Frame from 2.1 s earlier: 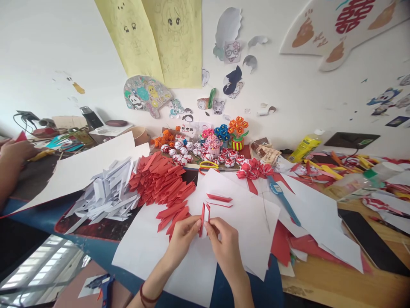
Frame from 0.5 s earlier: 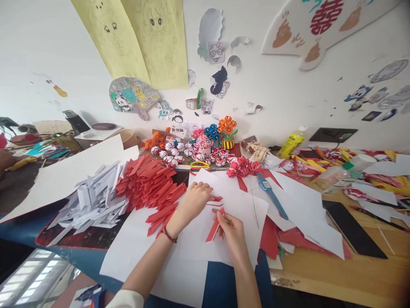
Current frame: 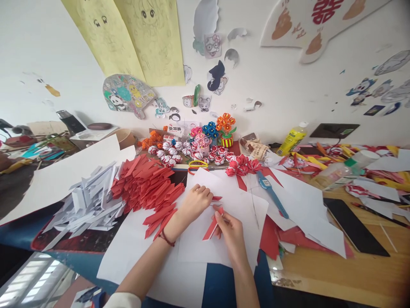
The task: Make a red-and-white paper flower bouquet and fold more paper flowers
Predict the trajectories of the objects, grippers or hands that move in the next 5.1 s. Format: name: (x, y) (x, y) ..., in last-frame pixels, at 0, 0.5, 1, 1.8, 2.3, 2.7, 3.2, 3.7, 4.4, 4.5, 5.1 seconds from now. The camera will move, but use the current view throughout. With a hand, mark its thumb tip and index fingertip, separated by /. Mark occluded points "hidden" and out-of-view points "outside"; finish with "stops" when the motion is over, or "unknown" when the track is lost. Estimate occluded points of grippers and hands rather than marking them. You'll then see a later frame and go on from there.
red folded paper strip: (213, 225) (213, 224) (214, 224) (216, 222) (222, 221) (219, 230) (222, 235) (223, 235) (228, 228) (228, 230) (223, 222)
red-and-white stack of folded paper strips: (216, 200) (217, 205) (218, 205) (214, 204) (214, 208) (210, 223) (215, 228) (216, 226) (223, 223) (224, 223) (218, 218)
left hand: (210, 198)/(208, 200) (211, 206)/(211, 206) (212, 207)/(210, 206) (212, 204)/(212, 202) (214, 207)/(211, 208) (217, 220)/(218, 220) (219, 226)/(222, 232) (216, 225)/(214, 239) (216, 230)/(223, 213) (216, 230)/(224, 212) (220, 220)/(216, 227)
right hand: (217, 212)/(212, 212) (217, 212)/(216, 224) (218, 213)/(215, 220) (222, 213)/(218, 219) (227, 212)/(228, 224) (218, 217)/(216, 214) (221, 222)/(221, 218) (221, 222)/(222, 223) (225, 224)/(226, 233) (225, 225)/(226, 237) (225, 214)/(227, 224)

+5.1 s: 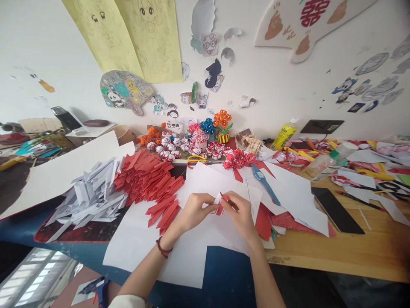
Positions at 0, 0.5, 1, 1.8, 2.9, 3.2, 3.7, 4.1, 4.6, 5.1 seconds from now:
red folded paper strip: (222, 206) (221, 208) (223, 209) (221, 216) (214, 210) (216, 209) (218, 208) (215, 209) (206, 213) (212, 224)
red-and-white stack of folded paper strips: (217, 201) (218, 200) (221, 196) (214, 202) (206, 210) (211, 218) (172, 207) (144, 206) (105, 205) (185, 218)
white folded paper strip: hidden hidden hidden hidden hidden hidden hidden (104, 187) (126, 187) (204, 230)
left hand: (218, 206)/(215, 212) (217, 202)/(215, 210) (221, 204)/(212, 211) (215, 204)/(213, 213) (208, 209)/(214, 199) (204, 209)/(221, 205) (180, 199)/(181, 198) (108, 189)/(100, 191) (127, 194)/(128, 197) (203, 231)/(197, 233)
right hand: (223, 199)/(224, 208) (222, 200)/(225, 207) (224, 197)/(228, 204) (222, 205)/(224, 213) (216, 207)/(214, 211) (217, 206)/(213, 208) (218, 205)/(218, 211) (216, 207)/(217, 212) (207, 207)/(206, 213) (210, 217)/(210, 227)

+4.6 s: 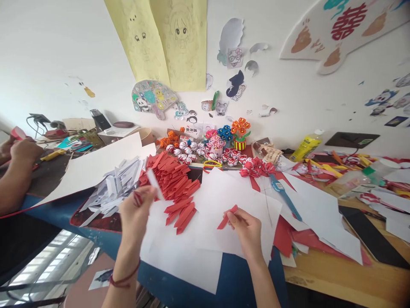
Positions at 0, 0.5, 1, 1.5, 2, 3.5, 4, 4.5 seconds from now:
red folded paper strip: (227, 217) (235, 229) (236, 227) (237, 218) (240, 222) (234, 175) (232, 179) hidden
red-and-white stack of folded paper strips: (137, 198) (208, 219) (211, 222) hidden hidden (227, 175) (223, 172) (225, 175)
white folded paper strip: (154, 184) (227, 234) (219, 249) (213, 305) hidden hidden hidden hidden
left hand: (156, 191)/(154, 194) (227, 234)/(219, 236) (229, 219)/(227, 219) (222, 285)/(225, 285) outside (226, 175)/(228, 172) (226, 171)/(226, 170) (222, 177)/(226, 180)
right hand: (228, 212)/(226, 217) (233, 222)/(232, 231) (234, 219)/(237, 228) (240, 211)/(239, 218) (243, 215)/(240, 219) (234, 170)/(236, 173) (228, 175)/(229, 176) (228, 177)/(225, 176)

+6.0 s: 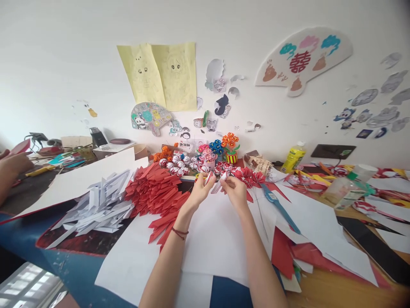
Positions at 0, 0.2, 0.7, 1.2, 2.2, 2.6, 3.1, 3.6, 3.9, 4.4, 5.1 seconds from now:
red-and-white stack of folded paper strips: (208, 179) (212, 179) (217, 185) (219, 189) (217, 185) (216, 185) (215, 185) (218, 184) stops
left hand: (214, 175)/(213, 178) (215, 177)/(213, 182) (219, 184)/(219, 186) (222, 189)/(217, 189) (215, 188)/(217, 187) (215, 187)/(218, 185) (216, 185)/(216, 186) (218, 188)/(217, 186) (218, 188)/(216, 192) (220, 186)/(220, 197) (221, 188)/(221, 198)
right hand: (221, 180)/(222, 184) (220, 179)/(222, 184) (220, 181)/(221, 185) (219, 187)/(217, 189) (216, 183)/(215, 186) (216, 183)/(215, 187) (216, 187)/(214, 190) (221, 181)/(221, 185) stops

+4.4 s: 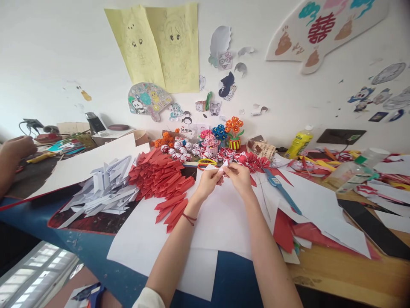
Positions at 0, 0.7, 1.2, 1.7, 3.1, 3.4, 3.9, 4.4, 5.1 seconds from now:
left hand: (225, 170)/(224, 181) (225, 172)/(225, 182) (206, 173)/(208, 174) (190, 181)/(189, 180) (214, 167)/(213, 168) (206, 164)/(204, 163) (212, 169)/(212, 171) (213, 171)/(215, 165) (215, 171)/(217, 163)
right hand: (225, 167)/(225, 171) (223, 166)/(223, 171) (227, 164)/(225, 167) (220, 167)/(219, 170) (220, 166)/(218, 170) (215, 169)/(215, 172) (216, 168)/(215, 172) (218, 166)/(218, 172) (223, 163)/(221, 167)

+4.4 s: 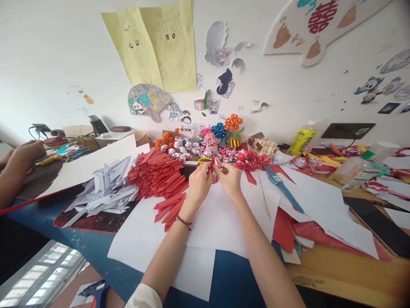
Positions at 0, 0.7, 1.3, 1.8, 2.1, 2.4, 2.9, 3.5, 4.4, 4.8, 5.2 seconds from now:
red-and-white stack of folded paper strips: (215, 170) (218, 166) (216, 167) (218, 164) (221, 168) (217, 170) (214, 173) (208, 176) (217, 169) stops
white folded paper strip: hidden hidden hidden hidden hidden hidden hidden (111, 172) (207, 157) (214, 162) (214, 162)
left hand: (210, 170)/(213, 164) (212, 169)/(214, 161) (212, 169)/(212, 164) (212, 172)/(215, 160) (216, 169)/(216, 163) (217, 171)/(214, 173) (207, 182)/(205, 185) (123, 175)/(121, 172) (205, 165)/(204, 166) (211, 170)/(212, 169) (213, 168)/(213, 169)
right hand: (215, 164)/(215, 171) (220, 162)/(218, 165) (216, 164)/(214, 166) (218, 163)/(216, 164) (222, 161)/(219, 164) (217, 165)/(215, 166) (215, 167)/(213, 167) (207, 173)/(207, 172) (219, 162)/(217, 164) stops

